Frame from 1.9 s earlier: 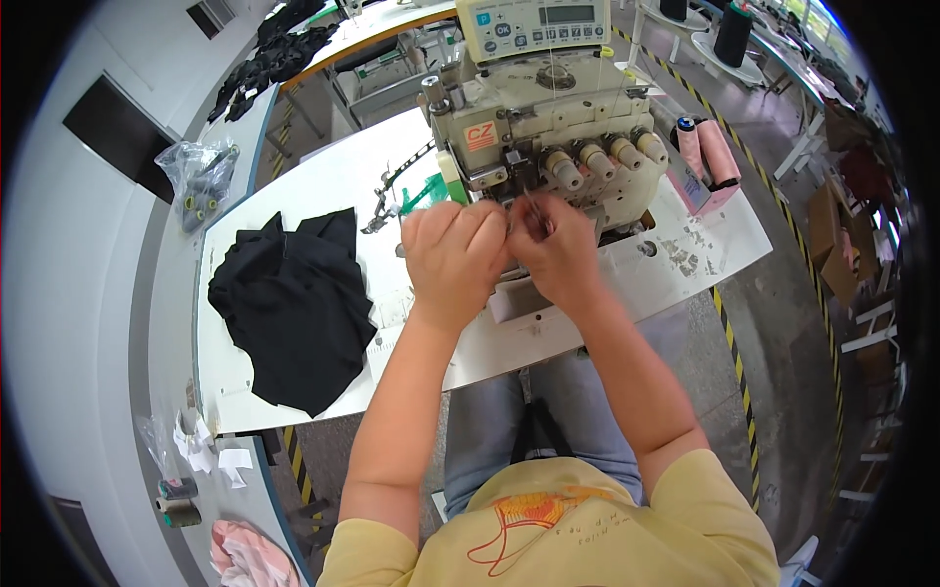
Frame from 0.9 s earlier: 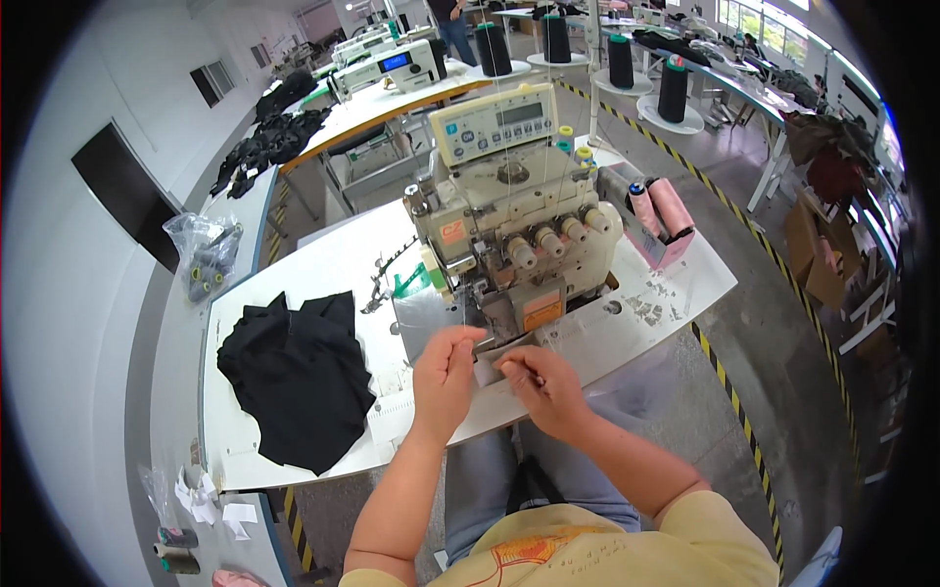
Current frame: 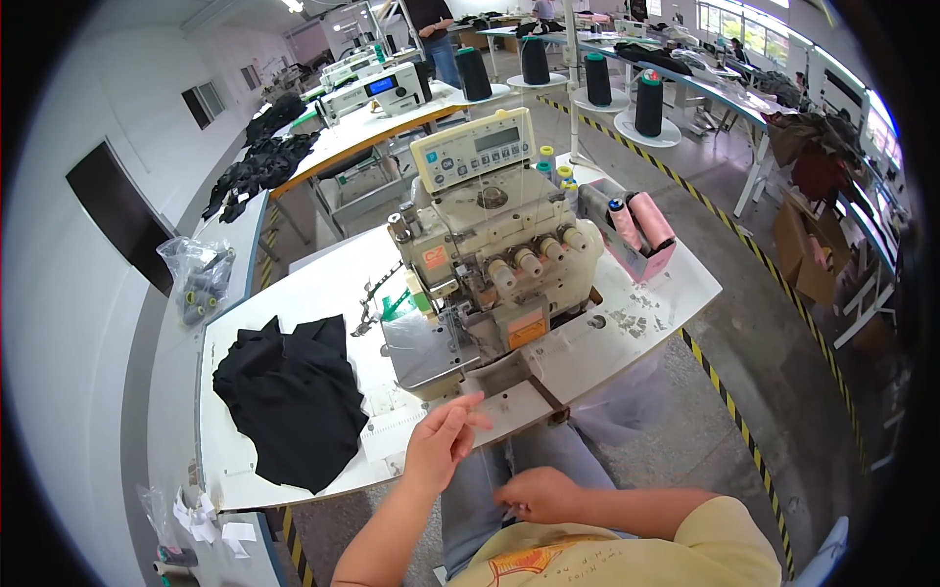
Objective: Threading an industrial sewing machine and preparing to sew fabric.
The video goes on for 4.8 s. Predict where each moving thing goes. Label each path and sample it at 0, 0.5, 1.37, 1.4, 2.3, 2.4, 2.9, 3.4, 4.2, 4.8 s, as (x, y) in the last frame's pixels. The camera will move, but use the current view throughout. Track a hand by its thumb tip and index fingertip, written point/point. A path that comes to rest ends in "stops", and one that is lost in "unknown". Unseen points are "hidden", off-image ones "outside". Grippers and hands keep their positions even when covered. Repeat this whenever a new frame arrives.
metal thread snips: (519, 509) (509, 383) (517, 463) (518, 464) (536, 459) (539, 401) (519, 421) (542, 434) (470, 424) (569, 371)
black sewing thread: hidden hidden hidden hidden hidden hidden hidden (471, 413) (458, 434) (475, 415)
pale pink thread length: (482, 418) (461, 446) (481, 420) (484, 420) (496, 447) (493, 449) (484, 453) (484, 445) (473, 457) (518, 428)
left hand: (463, 415)/(477, 404) (476, 508)/(490, 498) (455, 415)/(463, 401) (459, 402)/(467, 390) (483, 465)/(490, 455) (487, 483)/(495, 470) (472, 501)/(481, 488) (473, 433)/(477, 434) (461, 445)/(462, 450) (469, 438)/(469, 420)
right hand: (511, 505)/(505, 500) (485, 394)/(469, 392) (511, 459)/(508, 452) (511, 461)/(508, 453) (523, 459)/(508, 454) (512, 412)/(500, 408) (500, 416)/(488, 408) (518, 442)/(519, 426) (475, 424)/(489, 428) (542, 384)/(535, 396)

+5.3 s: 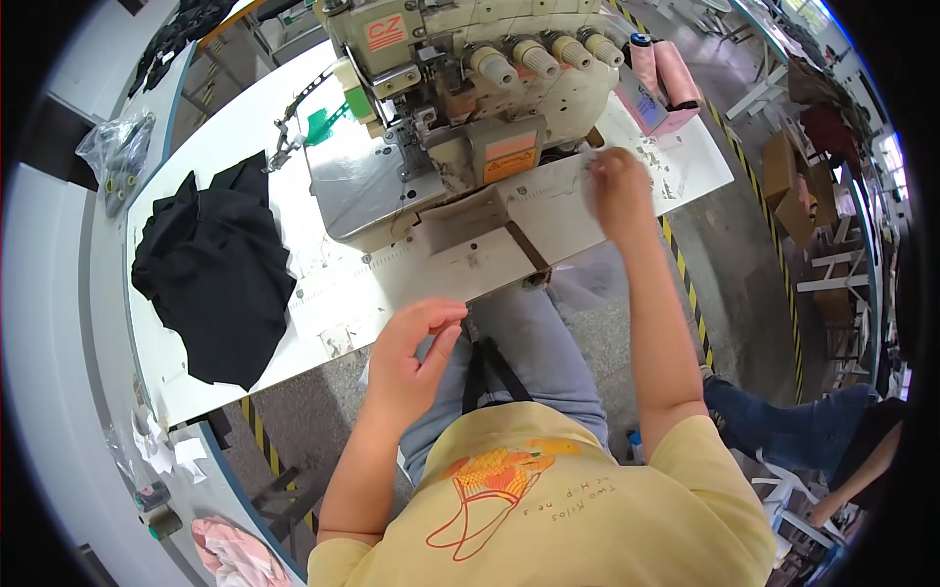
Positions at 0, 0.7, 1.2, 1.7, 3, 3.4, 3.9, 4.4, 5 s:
metal thread snips: (595, 173) (558, 176) (568, 190) (572, 190) (483, 137) (481, 133) (494, 122) (501, 150) (544, 257)
black sewing thread: hidden hidden hidden hidden (417, 178) (416, 177) (419, 175) (440, 146) (489, 239)
pale pink thread length: (580, 198) (507, 209) (502, 212) (488, 204) stops
left hand: (454, 332)/(458, 314) (471, 303)/(481, 273) (506, 281)/(513, 257) (456, 265)/(460, 245) (407, 201)/(396, 196) (405, 207)/(396, 204) (407, 209)/(401, 205) (350, 222)/(342, 194) (473, 248)/(476, 233)
right hand: (594, 172)/(591, 159) (541, 191)/(528, 180) (546, 195)/(526, 192) (555, 187)/(532, 190) (429, 151)/(429, 156) (425, 143)/(430, 150) (434, 137)/(433, 146) (475, 165)/(468, 170) (499, 250)/(504, 251)

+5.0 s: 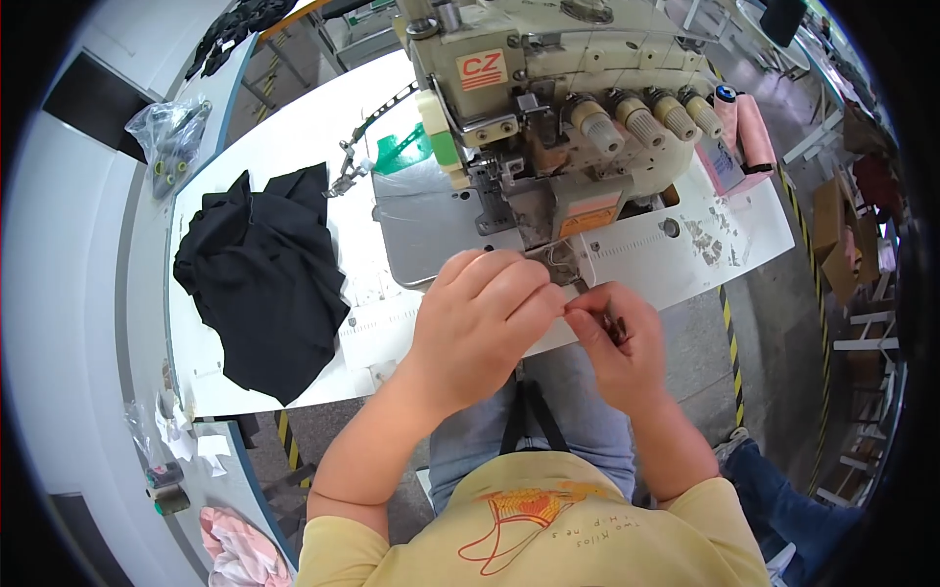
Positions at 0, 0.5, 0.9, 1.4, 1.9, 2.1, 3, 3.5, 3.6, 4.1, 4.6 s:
metal thread snips: (615, 329) (631, 318) (573, 304) (614, 263) (587, 235) (576, 201) (594, 252) stops
black sewing thread: (564, 304) (560, 298) (550, 299) (541, 301) (553, 282) (530, 254) (508, 215) (514, 219) stops
left hand: (547, 312)/(553, 300) (528, 314)/(529, 302) (524, 313)/(520, 305) (526, 314)/(522, 303) (558, 321)/(550, 313) (545, 313)/(537, 302) (491, 199)/(481, 205) (493, 197)/(478, 204) (489, 200)/(480, 207) (490, 198)/(481, 206) (490, 193)/(475, 198)
right hand: (571, 315)/(576, 316) (594, 308)/(594, 306) (582, 304)/(568, 308) (585, 285)/(584, 283) (546, 229)/(527, 226) (524, 222)/(513, 220) (543, 251)/(537, 242) (549, 250)/(539, 248) stops

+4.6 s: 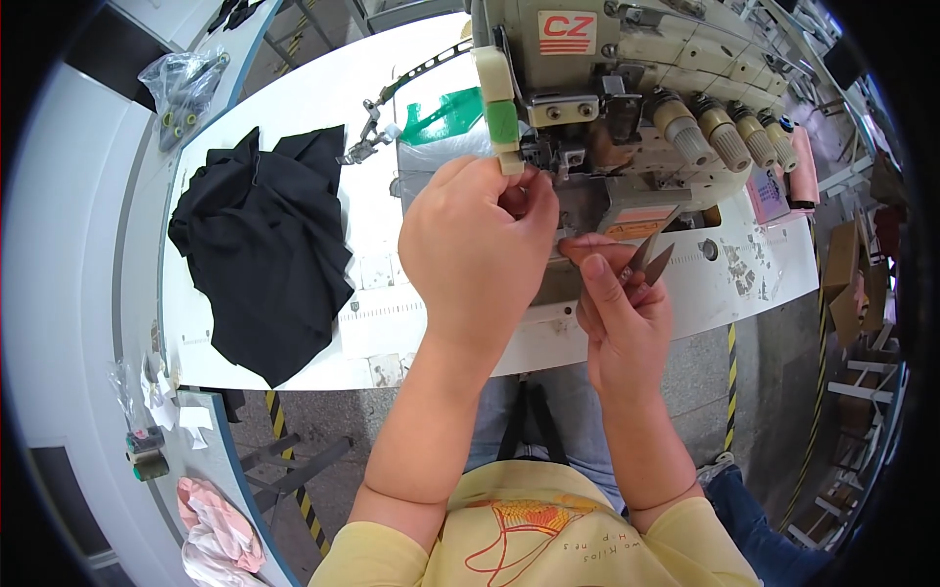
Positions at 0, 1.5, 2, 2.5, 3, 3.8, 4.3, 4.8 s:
metal thread snips: (643, 267) (644, 267) (644, 267) (643, 266) (643, 266) (648, 347) (785, 341) hidden
black sewing thread: (561, 220) (560, 218) (561, 217) (559, 217) (564, 222) (587, 269) (543, 286) (559, 285)
left hand: (535, 184)/(516, 188) (533, 187)/(520, 202) (532, 185)/(517, 204) (522, 182)/(510, 193) (510, 155)/(517, 147) (583, 356)/(604, 349) (528, 318)/(537, 318) (545, 325)/(540, 317)

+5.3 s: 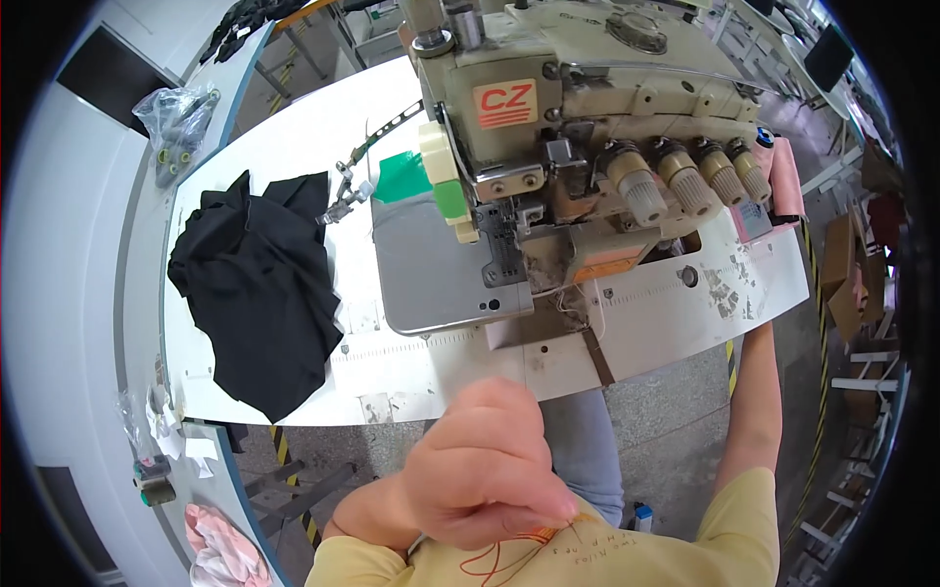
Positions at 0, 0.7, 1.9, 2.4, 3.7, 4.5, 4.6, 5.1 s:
metal thread snips: hidden (800, 366) (545, 357) (570, 330) (609, 311) stops
black sewing thread: (540, 384) (492, 332) (521, 353) (522, 351) (530, 279) (547, 287) stops
left hand: (565, 518)/(570, 502) (470, 529)/(499, 514) (514, 362)/(502, 357) (513, 364)/(501, 359) (499, 252)/(483, 260) (500, 240)/(486, 247) (501, 240)/(487, 247) (499, 238)/(486, 239)
right hand: (764, 259)/(756, 251) (793, 348)/(786, 337) (569, 346)/(549, 353) (563, 329)/(562, 331) (551, 319)/(552, 308) stops

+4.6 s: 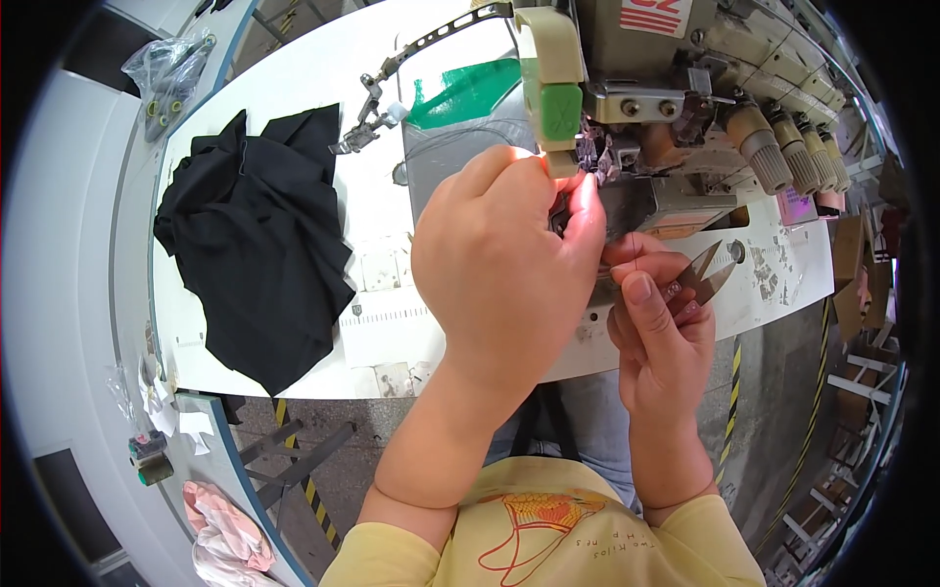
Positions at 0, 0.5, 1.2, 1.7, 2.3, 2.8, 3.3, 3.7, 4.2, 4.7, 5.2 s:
left hand: (568, 186)/(553, 193) (566, 183)/(552, 183) (564, 183)/(550, 182) (565, 184)/(551, 181) (570, 184)/(546, 195) (561, 181)/(537, 175) (547, 165)/(548, 149) (541, 165)/(556, 144) (550, 147)/(547, 123) (560, 140)/(551, 111) (552, 142)/(541, 111)

